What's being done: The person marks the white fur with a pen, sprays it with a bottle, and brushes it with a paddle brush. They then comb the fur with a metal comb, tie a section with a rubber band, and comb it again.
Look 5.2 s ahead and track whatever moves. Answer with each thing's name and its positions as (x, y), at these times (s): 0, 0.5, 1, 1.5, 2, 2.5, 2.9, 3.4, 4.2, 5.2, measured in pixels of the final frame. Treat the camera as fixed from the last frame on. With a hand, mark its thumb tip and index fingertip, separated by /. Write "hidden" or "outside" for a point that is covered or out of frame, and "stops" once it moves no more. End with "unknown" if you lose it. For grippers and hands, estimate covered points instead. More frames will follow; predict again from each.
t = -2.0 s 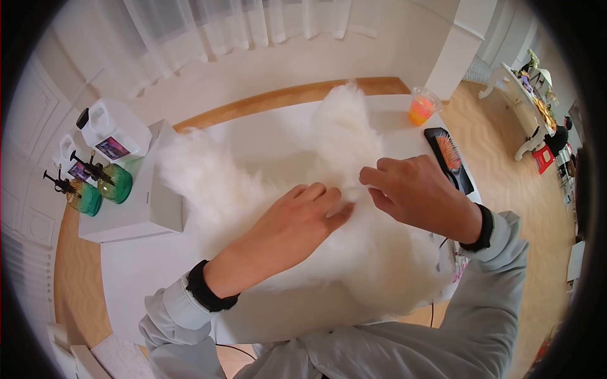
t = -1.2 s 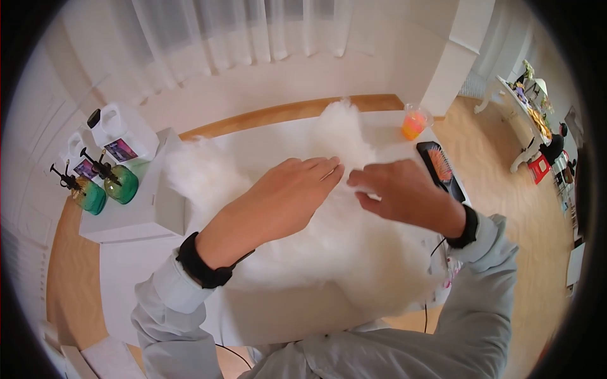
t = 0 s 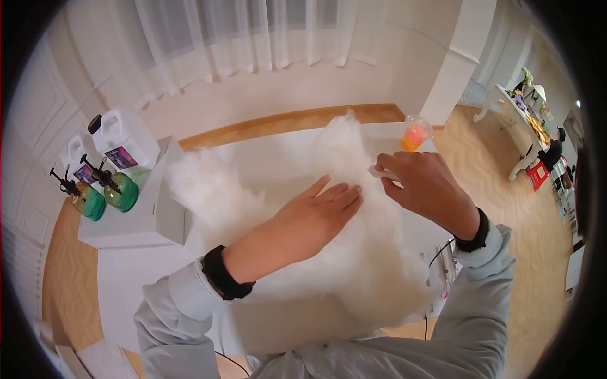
white marking pen: (384, 175) (376, 190) (388, 169) (374, 177) (380, 204) (380, 200) (386, 189) (376, 223) hidden (385, 240)
left hand: (325, 220)/(359, 197) (323, 227)/(361, 207) (318, 216)/(354, 194) (323, 226)/(355, 206) (292, 227)/(330, 200) (310, 238)/(342, 216) (311, 200)/(339, 179) (296, 245)/(337, 221) (298, 282)/(334, 263) (309, 287)/(346, 270)
right hand: (391, 179)/(390, 173) (381, 193)/(379, 186) (390, 177)/(392, 170) (378, 181)/(377, 174) (380, 206)/(377, 194) (383, 203)/(382, 196) (387, 195)/(386, 187) (380, 227)/(379, 220) (381, 236)/(378, 229) (382, 244)/(383, 238)

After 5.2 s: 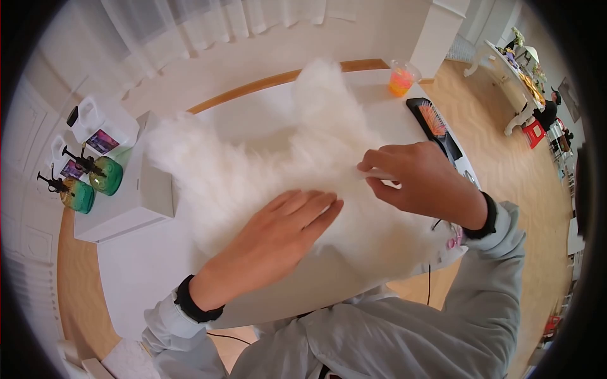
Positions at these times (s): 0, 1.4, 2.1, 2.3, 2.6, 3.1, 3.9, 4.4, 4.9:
white marking pen: (378, 175) hidden (336, 195) (338, 195) (351, 212) (322, 215) (280, 219) (240, 239) (227, 245)
left hand: (301, 238)/(340, 213) (266, 231)/(299, 204) (267, 238)/(296, 216) (273, 236)/(304, 219) (263, 248)/(285, 225) (238, 244)/(246, 220) (226, 243)/(223, 222) (228, 232)/(220, 210) (227, 244)/(200, 199)
right hand: (376, 180)/(377, 174) (343, 229)/(337, 225) (350, 201)/(348, 194) (350, 199)/(349, 191) (351, 216)/(349, 207) (308, 223)/(295, 219) (295, 220)/(295, 217) (276, 241)/(255, 238) (255, 242)/(243, 241)

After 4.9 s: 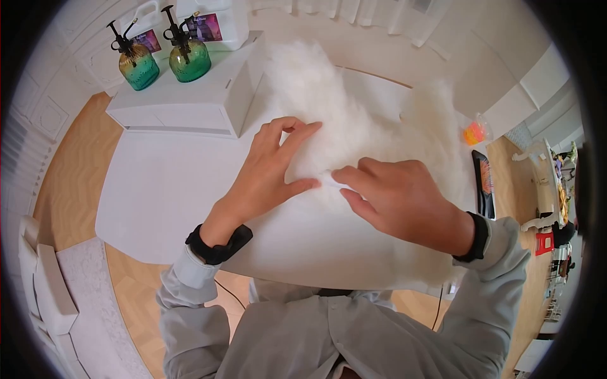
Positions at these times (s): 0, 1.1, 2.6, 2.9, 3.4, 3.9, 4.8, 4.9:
white fluffy fur dog model: (351, 152) (374, 173) (430, 139) (418, 132) (415, 131) (427, 132) (447, 115) (444, 121)
white marking pen: (336, 182) (454, 148) hidden hidden hidden hidden hidden hidden
left hand: (312, 185)/(323, 127) (311, 120)/(302, 122) (324, 49)/(326, 49) (276, 73)/(283, 74) (365, 192)/(368, 187) (397, 214)/(384, 202) (398, 93)/(407, 98) (402, 81)/(409, 90)
right hand: (365, 191)/(361, 184) (440, 153)/(442, 153) (457, 91)/(447, 81) (448, 87)/(439, 82) (460, 121)/(451, 118) (446, 123)/(437, 120) (432, 118)/(422, 119) (431, 130)/(421, 131)

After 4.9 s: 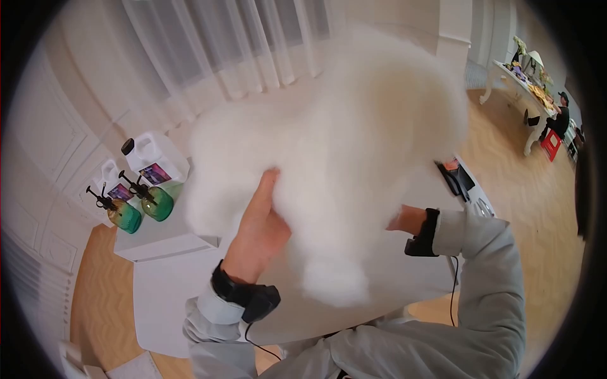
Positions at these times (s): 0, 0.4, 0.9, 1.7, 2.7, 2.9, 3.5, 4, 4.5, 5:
white fluffy fur dog model: (332, 171) (343, 198) (341, 212) (338, 222) (332, 228) (322, 232) (328, 230) (319, 226) stops
white marking pen: hidden hidden hidden (356, 295) hidden hidden (368, 187) (348, 201) (353, 205) (361, 212)
left hand: (276, 170)/(295, 164) (283, 163)/(301, 165) (317, 187)/(329, 188) (307, 270)/(300, 198) (266, 251)/(274, 198) (256, 256)/(264, 205) (281, 265)/(295, 212) (326, 252)/(330, 231) (319, 253)/(328, 239) (322, 232)/(328, 211)
right hand: (333, 180)/(329, 183) (347, 156)/(343, 162) (390, 191)/(385, 197) (358, 245)/(355, 252) (339, 323)/(334, 320) (320, 303)/(317, 296) (367, 195)/(363, 183) (349, 205)/(346, 201) (355, 209)/(354, 205) (364, 214)/(366, 211)

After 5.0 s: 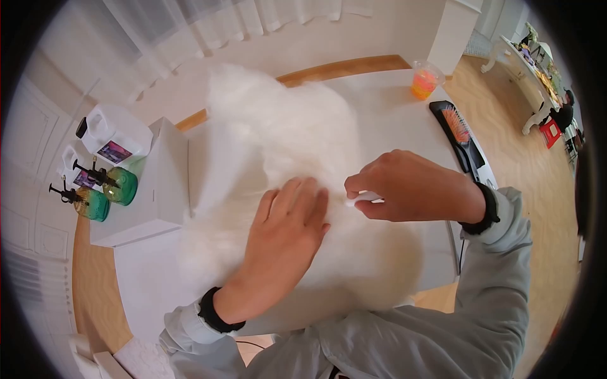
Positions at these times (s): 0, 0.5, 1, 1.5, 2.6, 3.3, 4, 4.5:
white marking pen: (365, 197) (350, 172) (369, 160) (359, 183) (331, 216) (311, 224) (324, 237) (293, 263)
left hand: (312, 223)/(320, 195) (313, 248)/(333, 226) (320, 233)/(335, 198) (310, 248)/(336, 223) (282, 252)/(289, 215) (285, 260)/(297, 252) (263, 254)/(269, 229) (271, 224)/(265, 223)
right hand: (369, 201)/(371, 197) (355, 180)/(356, 171) (371, 166)/(377, 157) (363, 188)/(369, 182) (349, 222)/(354, 215) (336, 230)/(336, 224) (327, 242)/(331, 233) (318, 267)/(322, 264)

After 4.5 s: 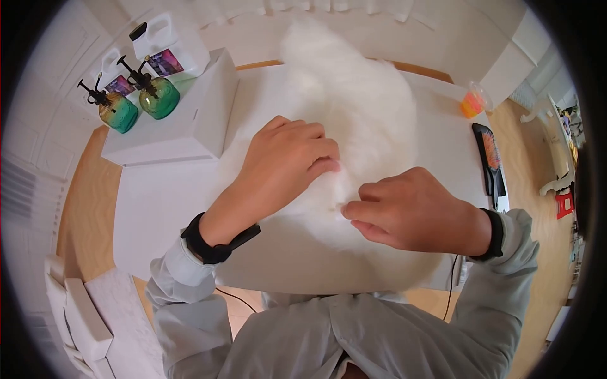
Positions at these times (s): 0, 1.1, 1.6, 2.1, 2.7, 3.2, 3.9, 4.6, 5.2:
white marking pen: (342, 210) (342, 219) (361, 203) (366, 188) (364, 196) (381, 164) (405, 140) (407, 135) (396, 110)
left hand: (329, 166)/(324, 164) (331, 169)/(322, 165) (310, 172)/(306, 162) (287, 221)/(311, 204) (298, 220)/(324, 207) (300, 221)/(327, 212) (351, 197)/(363, 163) (343, 206)/(374, 167) (349, 176)/(377, 146)
right hand: (366, 220)/(372, 217) (372, 211)/(371, 212) (368, 211)/(370, 203) (365, 192)/(365, 184) (367, 198)/(363, 193) (383, 168)/(385, 160) (403, 146)/(404, 136) (407, 142)/(409, 136) (398, 113)/(398, 108)

